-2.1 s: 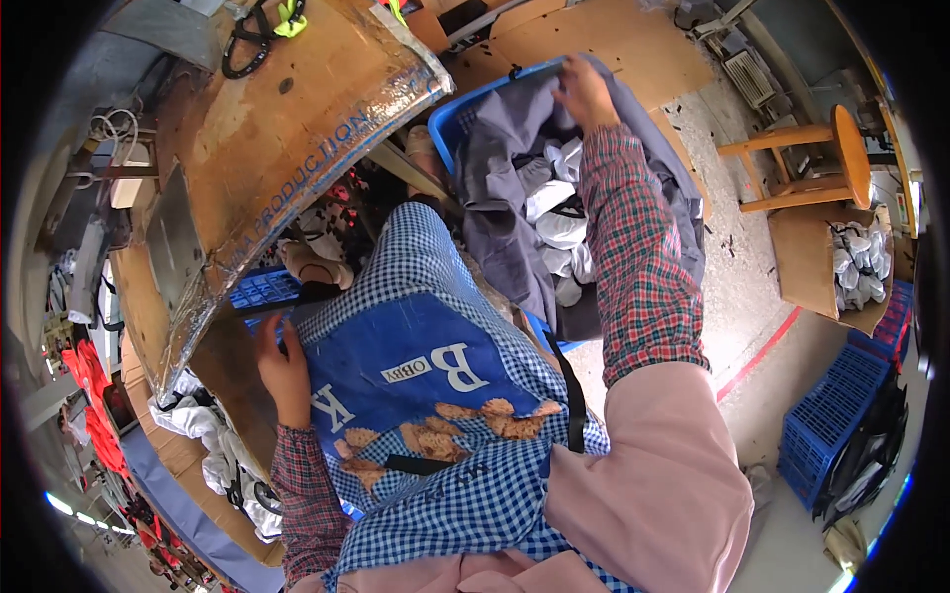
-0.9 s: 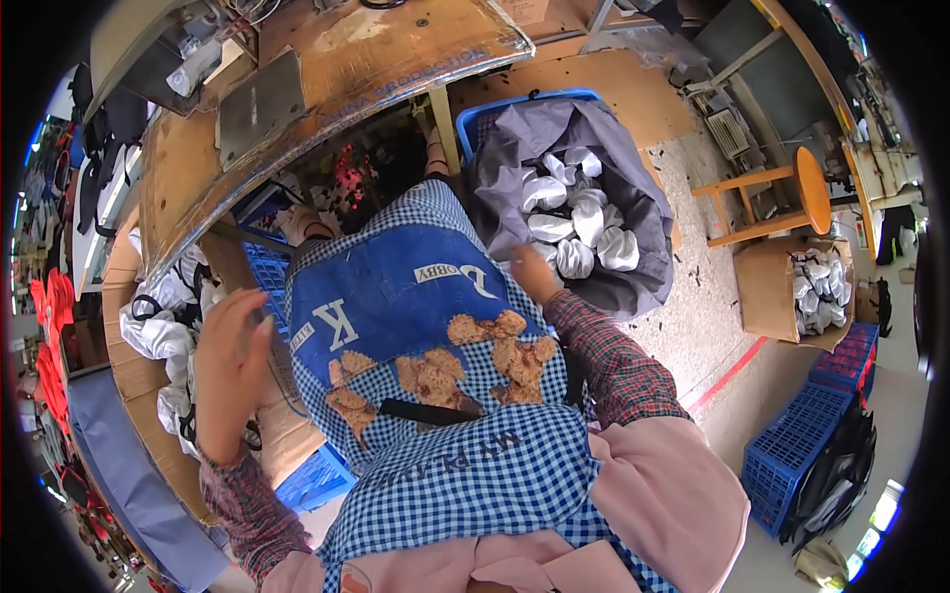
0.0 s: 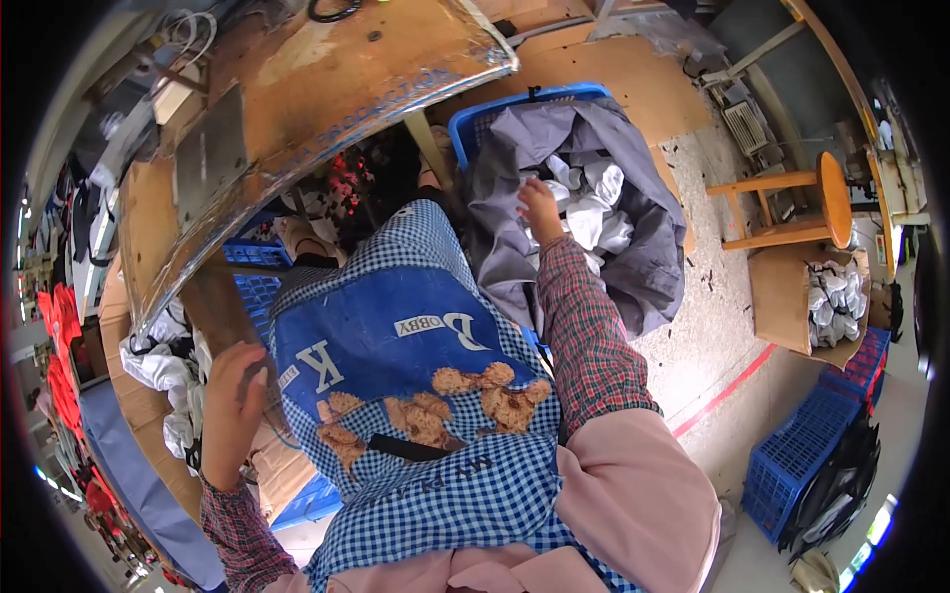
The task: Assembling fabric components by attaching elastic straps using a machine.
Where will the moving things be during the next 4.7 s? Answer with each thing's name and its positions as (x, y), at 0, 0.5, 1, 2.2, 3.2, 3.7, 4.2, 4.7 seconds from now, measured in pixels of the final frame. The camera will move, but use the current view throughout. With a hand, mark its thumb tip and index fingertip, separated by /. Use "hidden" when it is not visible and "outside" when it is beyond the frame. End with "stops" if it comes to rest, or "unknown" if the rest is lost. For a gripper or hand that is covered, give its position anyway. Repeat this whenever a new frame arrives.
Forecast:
white pouch with black elastic: hidden (157, 387) (174, 350) (272, 395) (304, 457) (277, 420) (270, 432) (247, 409)
left hand: (261, 375)/(260, 351) (155, 401)/(148, 390) (174, 355)/(161, 360) (271, 448)/(274, 457) (266, 462)/(263, 425) (254, 418)/(247, 391) (269, 431)/(267, 386) (250, 378)/(257, 342)
right hand: (529, 192)/(531, 181) (576, 248)/(567, 242) (514, 218)/(504, 219) (268, 376)/(284, 375) (322, 449)/(311, 416) (298, 404)/(263, 358) (273, 396)/(255, 384) (258, 357)/(234, 346)

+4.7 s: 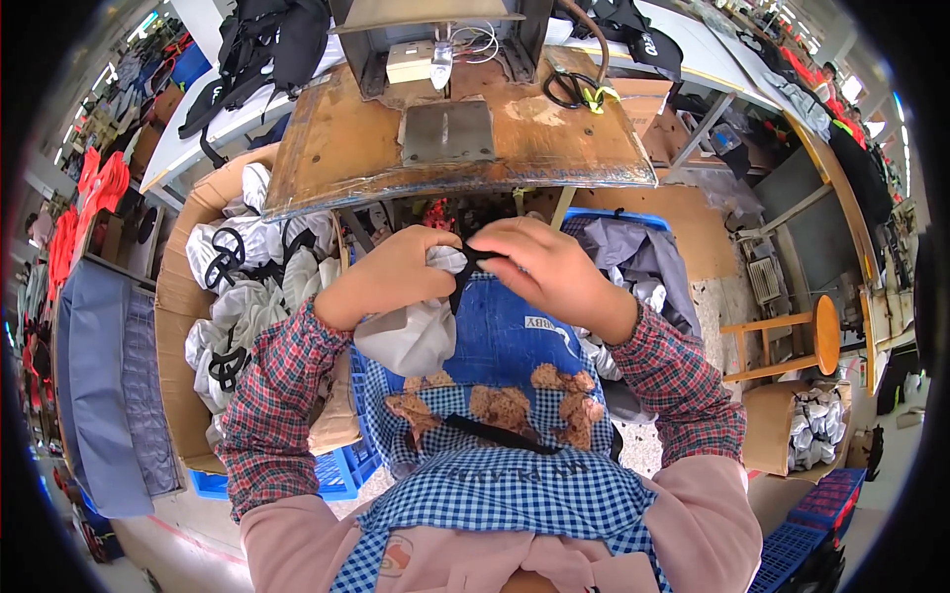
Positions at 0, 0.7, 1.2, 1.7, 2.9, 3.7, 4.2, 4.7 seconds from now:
white pouch with black elastic: (413, 314) (396, 251) (383, 167) (384, 151) (387, 152) (439, 243) (407, 250) (418, 192)
left hand: (448, 285)/(456, 268) (432, 218)/(443, 203) (411, 127)/(416, 131) (408, 137)/(417, 120) (413, 121)/(438, 100) (439, 217)/(448, 173) (430, 184)/(430, 197) (426, 137)/(427, 146)
right hand: (492, 264)/(486, 245) (469, 202)/(470, 192) (457, 114)/(455, 113) (455, 95)/(455, 94) (462, 92)/(456, 99) (439, 199)/(436, 205) (454, 178)/(451, 192) (455, 125)/(450, 136)

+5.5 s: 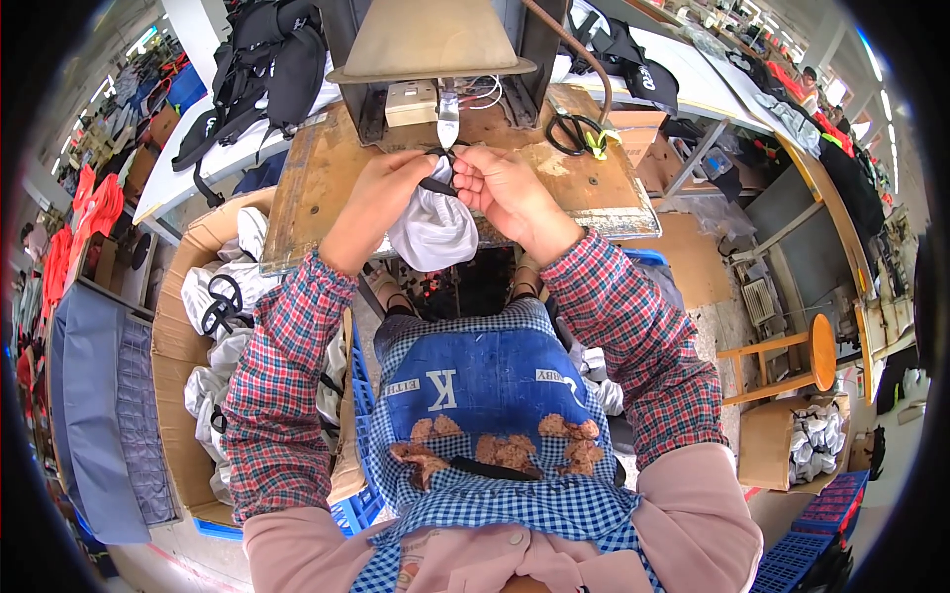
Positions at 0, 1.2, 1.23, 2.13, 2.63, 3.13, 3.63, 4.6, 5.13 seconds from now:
white pouch with black elastic: (433, 216) (440, 214) (440, 214) (599, 281) hidden hidden hidden hidden hidden
white pouch with black elastic: (214, 298) (214, 298) (214, 298) (214, 298) (206, 297) (230, 287) (393, 319) (467, 400) (459, 378)
left hand: (433, 161)/(441, 168) (432, 156)/(444, 166) (433, 157)/(444, 166) (564, 281)/(564, 244) (247, 305)/(244, 298) (212, 284)/(208, 291) (353, 314)/(344, 288) (477, 378)/(454, 363) (463, 354)/(467, 335)
right hand: (461, 149)/(459, 159) (463, 146)/(462, 153) (463, 146)/(462, 153) (564, 289)/(555, 295) (516, 287)/(517, 275) (526, 302)/(522, 292) (424, 316)/(416, 300) (494, 355)/(467, 327) (501, 329)/(483, 313)

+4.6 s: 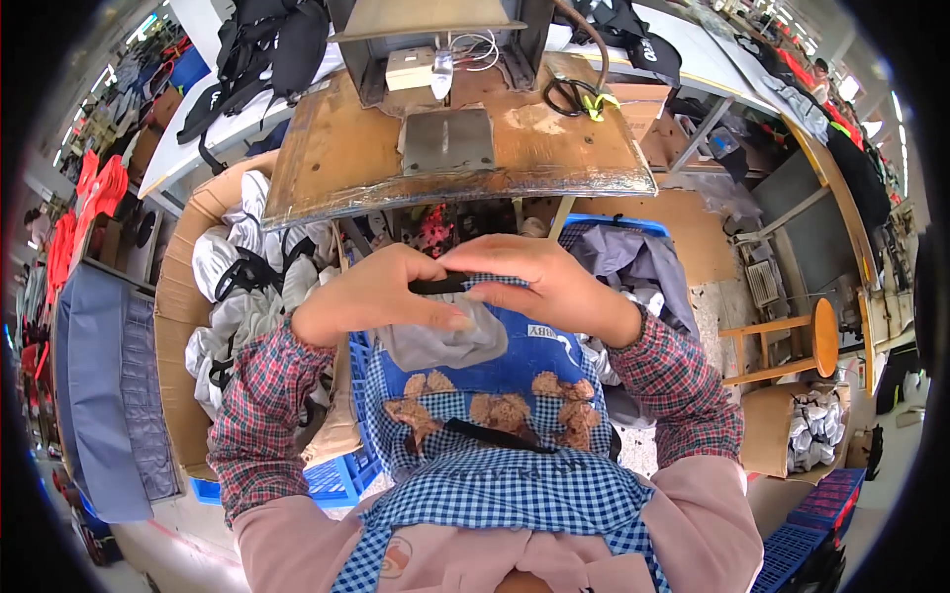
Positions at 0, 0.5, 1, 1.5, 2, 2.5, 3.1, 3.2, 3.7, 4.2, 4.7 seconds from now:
white pouch with black elastic: (442, 326) (438, 309) (410, 195) (393, 147) (392, 135) (390, 136) (401, 232) (401, 225) (404, 278) (403, 232) (410, 170)
left hand: (462, 319)/(441, 308) (450, 299)/(456, 282) (407, 171)/(423, 162) (396, 128)/(402, 136) (402, 113)/(409, 122) (396, 118)/(423, 107) (410, 202)/(433, 185) (416, 195)/(420, 169) (430, 239)/(436, 216) (430, 195)/(431, 189) (424, 136)/(425, 133)
right hand: (479, 296)/(451, 264) (488, 273)/(469, 256) (467, 164)/(467, 158) (452, 112)/(456, 114) (454, 98)/(454, 103) (460, 93)/(457, 106) (439, 183)/(426, 196) (445, 183)/(435, 198) (448, 215)/(448, 233) (462, 170)/(455, 183) (450, 113)/(445, 128)

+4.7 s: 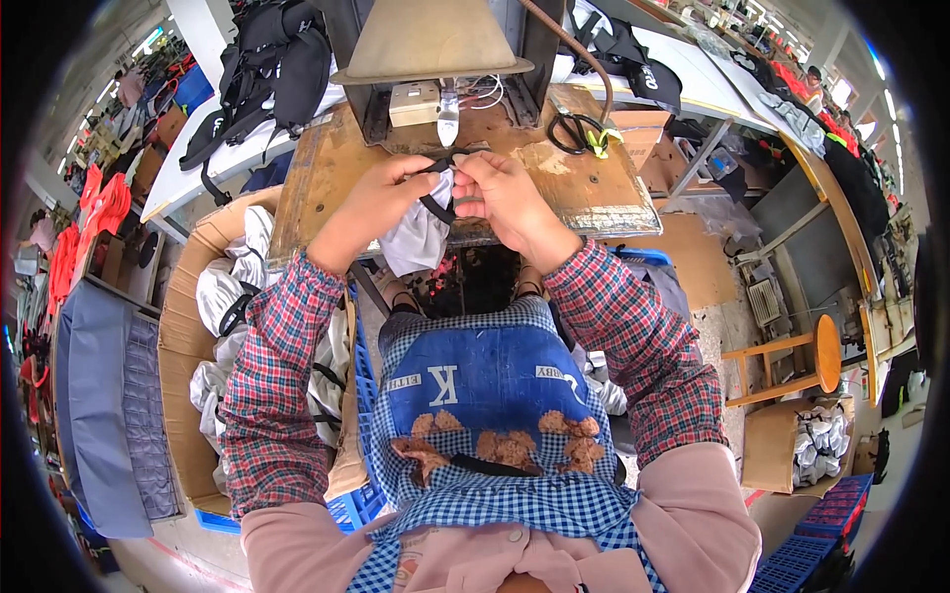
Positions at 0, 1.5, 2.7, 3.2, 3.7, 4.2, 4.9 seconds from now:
white pouch with black elastic: (224, 299) (224, 299) (224, 299) (236, 297) (306, 352) (476, 383) (450, 391)
left hand: (433, 181)/(433, 176) (435, 166)/(448, 165) (386, 348)/(387, 333) (210, 320)/(201, 302) (273, 337)/(277, 322) (432, 337)/(432, 323) (468, 372)/(470, 352)
right hand: (459, 157)/(454, 171) (465, 141)/(455, 154) (534, 273)/(528, 284) (532, 287)/(524, 303) (429, 359)/(429, 327) (463, 348)/(478, 340) (489, 344)/(468, 312)

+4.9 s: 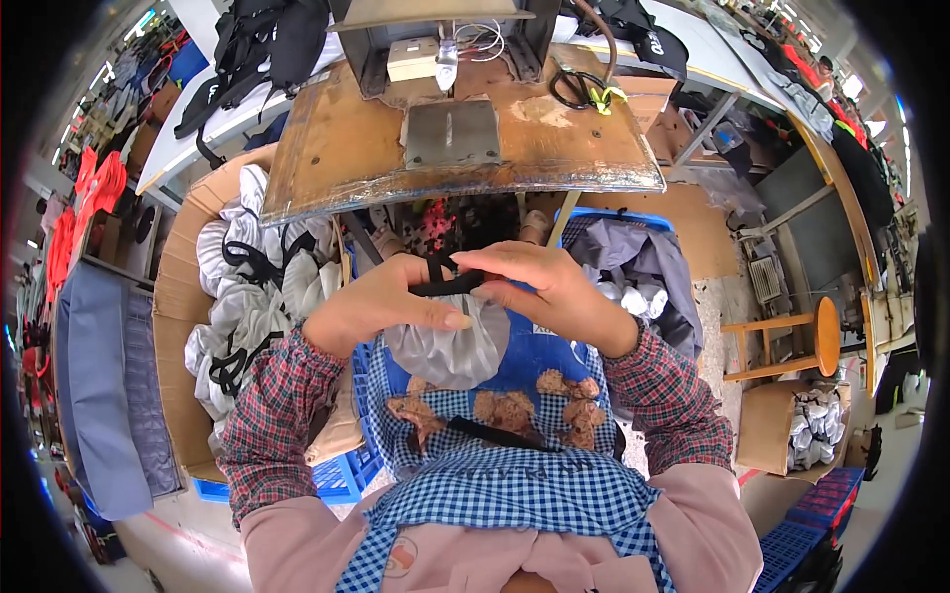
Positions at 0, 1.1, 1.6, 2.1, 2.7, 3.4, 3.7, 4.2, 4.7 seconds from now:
white pouch with black elastic: (447, 332) (434, 323) (407, 193) (409, 139) (408, 132) (398, 150) (410, 218) (417, 242) (418, 255)
left hand: (466, 317)/(469, 299) (443, 294)/(451, 271) (415, 158)/(422, 161) (418, 122)/(423, 119) (418, 108)/(415, 115) (411, 125)/(439, 100) (424, 183)/(455, 165) (440, 209)/(442, 167) (442, 196)/(439, 199)
right hand: (489, 289)/(468, 254) (500, 280)/(482, 262) (474, 144)/(472, 140) (467, 96)/(463, 99) (471, 89)/(466, 93) (470, 93)/(463, 100) (458, 147)/(445, 161) (447, 188)/(440, 201) (468, 181)/(465, 196)

